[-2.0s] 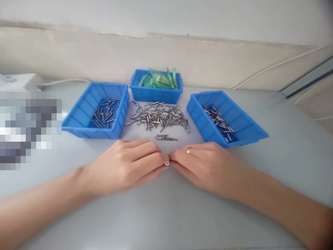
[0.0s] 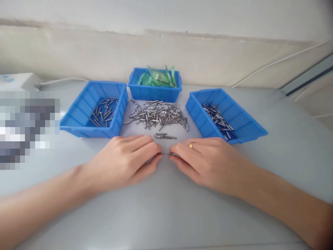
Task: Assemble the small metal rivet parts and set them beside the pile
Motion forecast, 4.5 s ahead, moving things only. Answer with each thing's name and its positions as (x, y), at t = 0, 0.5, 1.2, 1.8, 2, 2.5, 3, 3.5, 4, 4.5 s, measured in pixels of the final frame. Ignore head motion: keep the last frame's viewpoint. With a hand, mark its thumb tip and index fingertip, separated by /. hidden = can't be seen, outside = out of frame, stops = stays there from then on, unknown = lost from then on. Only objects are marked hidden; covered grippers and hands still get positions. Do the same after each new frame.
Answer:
small silver metal rivet pin: (166, 154) (171, 158) (163, 157) (166, 151) (166, 151) (167, 151) (166, 153) (166, 155) (168, 167) (163, 167)
left hand: (158, 156)/(157, 156) (163, 167)/(164, 166) (159, 157)/(152, 162) (157, 154)/(157, 154) (158, 157)/(156, 156) (157, 155)/(151, 159) (159, 157)/(149, 162) (160, 159)/(160, 154) (158, 164)/(163, 164) (155, 164)/(160, 168)
right hand: (176, 155)/(180, 160) (176, 156)/(184, 165) (175, 160)/(173, 163) (176, 153)/(173, 151) (174, 153)/(174, 152) (178, 152)/(175, 150) (175, 155)/(172, 153) (180, 155)/(176, 160) (177, 159)/(176, 163) (169, 165)/(173, 163)

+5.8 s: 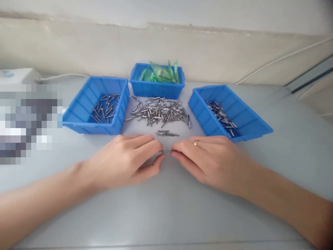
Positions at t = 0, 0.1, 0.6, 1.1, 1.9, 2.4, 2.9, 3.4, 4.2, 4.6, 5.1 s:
small silver metal rivet pin: (166, 151) (167, 152) (171, 158) (168, 160) (170, 159) (166, 158) (167, 157) (164, 155) (169, 158) stops
left hand: (159, 155)/(158, 155) (159, 155)/(159, 155) (165, 162)/(168, 156) (161, 159)/(157, 163) (165, 162)/(166, 158) (159, 157)/(157, 160) (161, 159)/(158, 160) (158, 155)/(154, 159) (166, 162)/(160, 159) stops
right hand: (178, 151)/(179, 156) (178, 151)/(178, 156) (180, 154)/(182, 161) (176, 159)/(179, 163) (181, 154)/(181, 162) (179, 155)/(183, 163) (176, 158)/(178, 161) stops

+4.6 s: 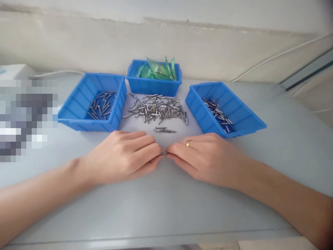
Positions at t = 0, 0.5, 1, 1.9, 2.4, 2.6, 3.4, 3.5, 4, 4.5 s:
left hand: (160, 155)/(154, 155) (159, 156)/(154, 155) (159, 156)/(152, 156) (158, 155)/(158, 155) (157, 152)/(155, 150) (159, 154)/(158, 152) (158, 153)/(152, 157) (158, 153)/(154, 155) (136, 125)/(125, 133) (137, 123)/(122, 136)
right hand: (175, 152)/(176, 156) (173, 152)/(175, 155) (174, 152)/(175, 156) (167, 153)/(175, 154) (170, 150)/(174, 152) (172, 149)/(175, 153) (169, 155)/(165, 157) (170, 153)/(164, 151) (170, 149)/(165, 142) (200, 121)/(198, 111)

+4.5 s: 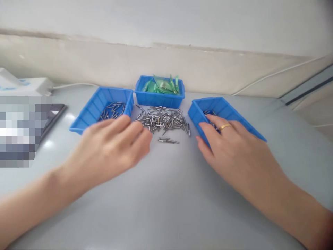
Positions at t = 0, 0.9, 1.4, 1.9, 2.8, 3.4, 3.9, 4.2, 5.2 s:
blue plastic bin of metal pins: (225, 122) (216, 126) stops
silver metal rivet pin with thin stem: hidden hidden (150, 136) (169, 151) (169, 163) (170, 165) (169, 166) (168, 166) (170, 179)
left hand: (148, 139)/(134, 149) (142, 143)/(140, 136) (136, 150)/(141, 156) (160, 160)/(163, 155) (162, 164)/(157, 164) (164, 167)/(148, 169) (164, 167)/(147, 171) (165, 169)/(147, 172) (163, 174)/(166, 175)
right hand: (203, 136)/(201, 127) (181, 179)/(172, 181) (176, 172)/(167, 169) (179, 162)/(173, 156) (177, 165)/(183, 171) (178, 166)/(186, 173) (178, 167)/(185, 174) (179, 166)/(188, 175) (179, 168)/(185, 177)

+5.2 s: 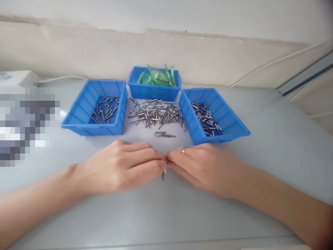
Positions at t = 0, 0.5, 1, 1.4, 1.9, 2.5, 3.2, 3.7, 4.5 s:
silver metal rivet pin with thin stem: (163, 174) (164, 156) (165, 151) (167, 149) (165, 150) (166, 150) (165, 159) (161, 177) (168, 160)
left hand: (157, 168)/(159, 169) (156, 158)/(157, 157) (152, 155)/(145, 161) (154, 155)/(145, 159) (154, 154)/(143, 159) (153, 155)/(141, 161) (158, 163)/(161, 157) (154, 167)/(161, 167) (157, 167)/(158, 165)
right hand: (174, 161)/(180, 170) (171, 159)/(179, 166) (173, 153)/(177, 158) (174, 152)/(173, 153) (175, 152)/(176, 157) (174, 152)/(173, 152) (172, 159)/(179, 167) (167, 163)/(176, 167) (175, 160)/(180, 169)

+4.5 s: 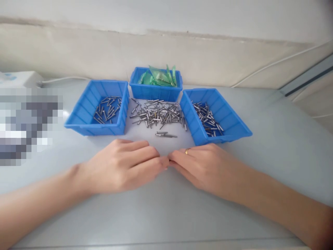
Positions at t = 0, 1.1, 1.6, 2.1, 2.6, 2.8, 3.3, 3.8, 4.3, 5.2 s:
silver metal rivet pin with thin stem: (169, 160) (167, 153) (165, 156) (168, 166) (166, 166) (167, 159) (167, 156) (167, 152) stops
left hand: (158, 167)/(159, 165) (155, 157)/(144, 163) (158, 159)/(154, 158) (157, 166)/(168, 158) (162, 167)/(156, 164) (162, 162)/(157, 158) (158, 159)/(145, 165) (156, 154)/(141, 162) (156, 156)/(141, 162) (159, 157)/(141, 163)
right hand: (177, 160)/(181, 169) (174, 157)/(179, 158) (175, 159)/(187, 169) (176, 160)/(185, 172) (174, 162)/(177, 163) (175, 162)/(174, 161) (178, 158)/(179, 161) (177, 154)/(179, 159) (175, 155)/(182, 164) (177, 153)/(175, 151)

